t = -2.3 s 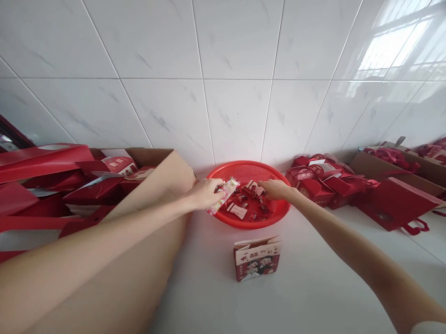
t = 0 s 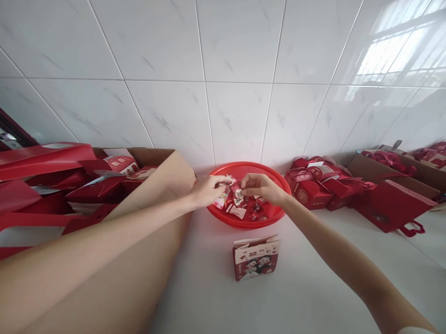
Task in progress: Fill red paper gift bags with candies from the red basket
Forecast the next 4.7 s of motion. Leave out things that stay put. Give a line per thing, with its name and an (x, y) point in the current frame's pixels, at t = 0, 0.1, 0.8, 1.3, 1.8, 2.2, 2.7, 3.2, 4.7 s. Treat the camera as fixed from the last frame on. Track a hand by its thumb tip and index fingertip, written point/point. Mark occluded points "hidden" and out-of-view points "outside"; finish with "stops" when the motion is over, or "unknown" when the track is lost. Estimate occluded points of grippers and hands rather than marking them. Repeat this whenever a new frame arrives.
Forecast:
bunch of wrapped candies: (223, 193) (224, 194) (225, 195) (223, 195) (222, 194) (222, 197) (223, 196) (228, 188) (244, 189)
long red and orange wrapped candy: hidden hidden hidden hidden (244, 189) (242, 190) (238, 195) (240, 186) (264, 190)
left hand: (226, 187)/(233, 185) (229, 184)/(232, 189) (230, 184)/(223, 197) (226, 186)/(219, 197) (226, 186)/(216, 195) (228, 186)/(217, 195) (233, 186)/(222, 197) (238, 197)/(230, 193) (250, 199)/(252, 192)
right hand: (241, 194)/(244, 189) (238, 192)/(242, 187) (251, 194)/(248, 191) (248, 194)/(246, 191) (250, 182)/(247, 186) (245, 182)/(245, 181) (240, 188)/(234, 180) (242, 185)/(237, 178) (252, 196)/(252, 189)

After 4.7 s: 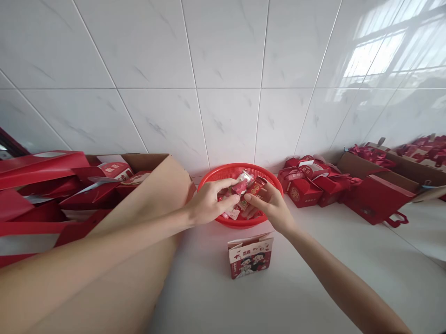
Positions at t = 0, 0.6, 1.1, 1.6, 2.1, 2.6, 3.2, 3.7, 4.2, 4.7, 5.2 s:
bunch of wrapped candies: (236, 189) (253, 199) (259, 204) (273, 200) (261, 205) (259, 213) (254, 223) (252, 231) (253, 230) (260, 220) (256, 235)
long red and orange wrapped candy: (255, 189) (280, 235) (282, 231) (295, 226) hidden hidden hidden hidden hidden hidden hidden
left hand: (242, 198)/(244, 192) (250, 205)/(247, 167) (258, 218)/(255, 177) (246, 234)/(252, 239) (248, 235)/(248, 230) (252, 250)/(252, 234) (252, 256)/(253, 227) (252, 257)/(250, 235) (250, 256)/(252, 234) (252, 253)/(256, 228) (251, 253)/(256, 230)
right hand: (243, 195)/(244, 189) (265, 199)/(268, 203) (266, 202)/(267, 191) (281, 205)/(288, 198) (266, 217)/(273, 210) (266, 221)/(272, 215) (262, 229)/(265, 228) (257, 233)/(262, 231) (259, 228)/(260, 232) (266, 219)/(260, 218) (262, 229)/(257, 236)

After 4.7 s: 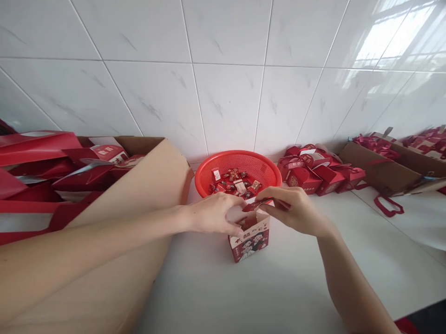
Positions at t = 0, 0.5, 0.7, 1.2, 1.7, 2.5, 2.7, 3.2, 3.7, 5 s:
red gift bag with cartoon wedding couple: (249, 238) (249, 239) (249, 239) (249, 237) (249, 238) (249, 239) (249, 239) (249, 237) (240, 227) (248, 227)
bunch of wrapped candies: (255, 205) (250, 220) (250, 222) (269, 191) (252, 215) (250, 221) hidden hidden hidden hidden
left hand: (246, 236)/(251, 213) (244, 236)/(251, 215) (246, 236)/(250, 215) (247, 235)/(246, 213) (247, 236)/(251, 215) (247, 236)/(250, 215) (247, 236)/(249, 215) (247, 231)/(251, 217) (233, 200)/(251, 191) (238, 184)/(243, 181)
right hand: (261, 204)/(255, 203) (256, 214)/(251, 220) (254, 213)/(247, 215) (276, 192)/(273, 178) (252, 217)/(246, 215) (255, 213)/(252, 218) (256, 219)/(252, 227) (262, 235)/(250, 231) (255, 214)/(248, 192) (270, 187)/(262, 182)

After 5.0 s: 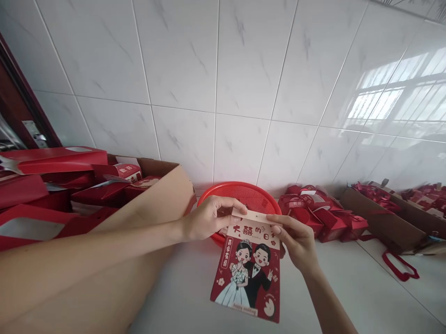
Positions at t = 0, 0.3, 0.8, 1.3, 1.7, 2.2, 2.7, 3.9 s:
red gift bag with cartoon wedding couple: (249, 266) (248, 265) (250, 256) (249, 252) stops
left hand: (242, 218)/(248, 216) (239, 217)/(246, 214) (239, 218)/(244, 217) (246, 220)/(243, 225) (246, 219)/(244, 225) (246, 220)/(245, 224) (247, 219)/(243, 226) (245, 220)/(243, 227)
right hand: (273, 225)/(265, 219) (270, 224)/(262, 219) (268, 218)/(265, 229) (267, 221)/(263, 229) (267, 219)/(266, 232) (268, 219)/(270, 236) stops

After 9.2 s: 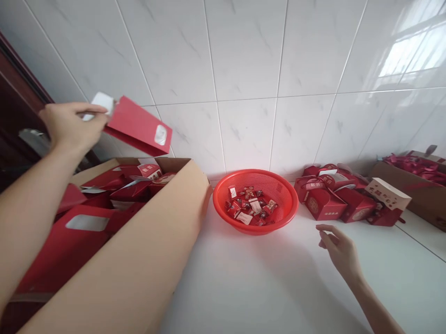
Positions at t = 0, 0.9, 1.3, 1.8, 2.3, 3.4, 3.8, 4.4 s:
plain red gift bag with oval window: hidden (264, 289) (266, 276) (269, 277) (266, 277) (261, 277) stops
right hand: (319, 231)/(316, 230) (284, 264)/(271, 256) (278, 253)/(282, 263) (284, 256)/(276, 255) (281, 256)/(276, 255) (286, 245)/(274, 249) (286, 241)/(280, 242) (268, 203)/(264, 197)

